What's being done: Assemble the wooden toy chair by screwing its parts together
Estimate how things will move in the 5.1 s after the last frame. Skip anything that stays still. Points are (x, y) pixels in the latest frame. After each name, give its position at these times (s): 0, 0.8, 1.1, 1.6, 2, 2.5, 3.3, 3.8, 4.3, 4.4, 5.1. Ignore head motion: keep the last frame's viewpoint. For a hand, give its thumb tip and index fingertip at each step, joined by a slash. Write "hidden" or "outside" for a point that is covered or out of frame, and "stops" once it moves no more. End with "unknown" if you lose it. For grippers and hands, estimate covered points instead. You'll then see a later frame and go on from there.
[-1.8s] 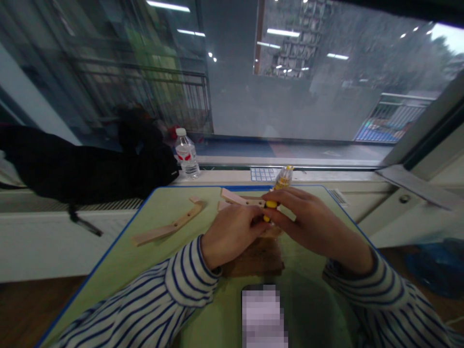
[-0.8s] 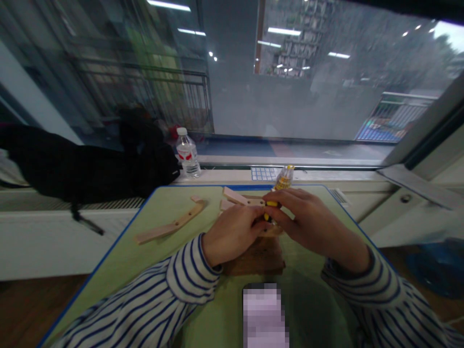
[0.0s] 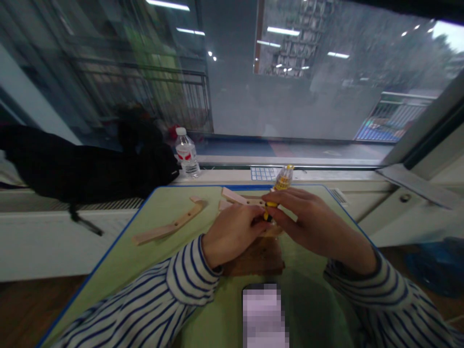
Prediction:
yellow and black screwdriver: (269, 210) (271, 206) (270, 203) (272, 204) (274, 202) (272, 204) (269, 201) (266, 204) stops
left hand: (271, 224)/(270, 224) (269, 223)/(273, 223) (268, 221)/(272, 220) (270, 223)/(271, 221) (269, 220)/(272, 218) (275, 222)/(270, 219) (269, 222)/(272, 219) (248, 217)/(255, 212) (225, 228)/(231, 214) (224, 230)/(232, 214) unknown
right hand: (273, 213)/(260, 203) (271, 209)/(261, 201) (271, 207)/(261, 198) (272, 209)/(265, 201) (271, 207)/(266, 200) (271, 209)/(266, 200) (277, 207)/(263, 195) (274, 208)/(262, 198) (277, 206)/(264, 195) stops

